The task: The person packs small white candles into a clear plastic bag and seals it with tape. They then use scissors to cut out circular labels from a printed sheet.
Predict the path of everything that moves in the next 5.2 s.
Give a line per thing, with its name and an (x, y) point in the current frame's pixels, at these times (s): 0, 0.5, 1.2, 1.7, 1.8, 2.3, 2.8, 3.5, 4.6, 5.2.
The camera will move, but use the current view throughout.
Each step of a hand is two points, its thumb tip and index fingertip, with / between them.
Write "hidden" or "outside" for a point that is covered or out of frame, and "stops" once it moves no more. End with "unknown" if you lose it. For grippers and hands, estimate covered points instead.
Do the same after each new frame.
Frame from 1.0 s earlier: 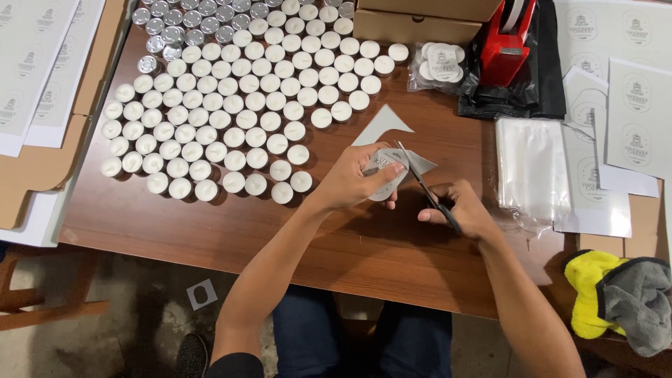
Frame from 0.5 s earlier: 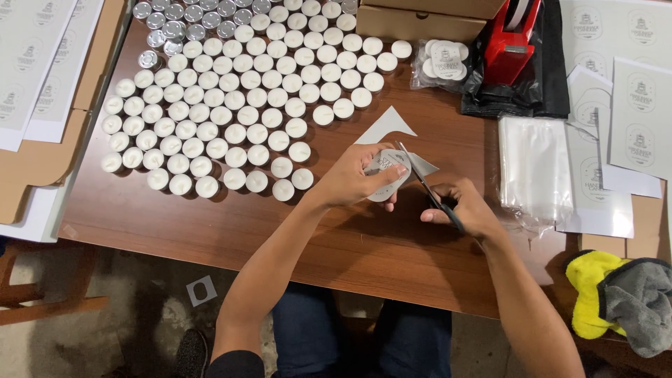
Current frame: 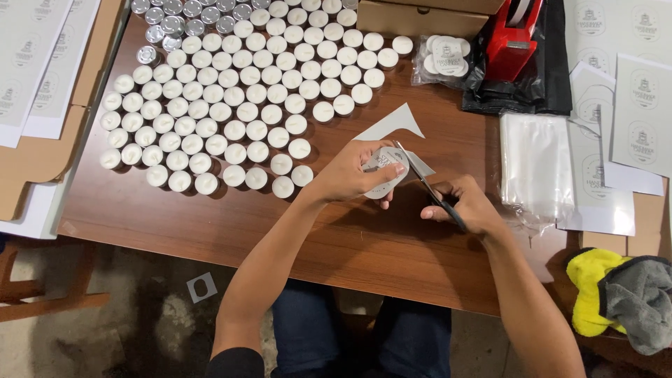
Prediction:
black-handled scissors: (430, 191) (429, 192) (431, 193) (435, 194) (436, 192) (467, 161) (464, 172) (470, 165) stops
round printed label: (385, 171) (382, 174) (379, 176) (379, 174) (379, 175) (383, 161) (376, 141) (375, 137) (389, 153) (388, 155)
white paper offcut with hole: (402, 134) (401, 136) (398, 137) (398, 162) (395, 174) (382, 187) (382, 187) (404, 177) (616, 170) (601, 168)
left hand: (401, 170)/(406, 170) (397, 175)/(401, 176) (393, 180)/(394, 184) (396, 176)/(399, 178) (397, 179)/(398, 183) (383, 152)/(396, 162) (378, 132)/(385, 135) (377, 130)/(384, 130) (393, 144)/(393, 150) (389, 147)/(393, 148)
right hand: (420, 215)/(444, 218) (421, 217)/(445, 219) (424, 219)/(448, 220) (423, 215)/(447, 217) (421, 212)/(447, 217) (453, 184)/(464, 180) (460, 186)/(471, 176) (427, 179)/(433, 159) (572, 149)/(611, 159) (484, 166)/(514, 147)

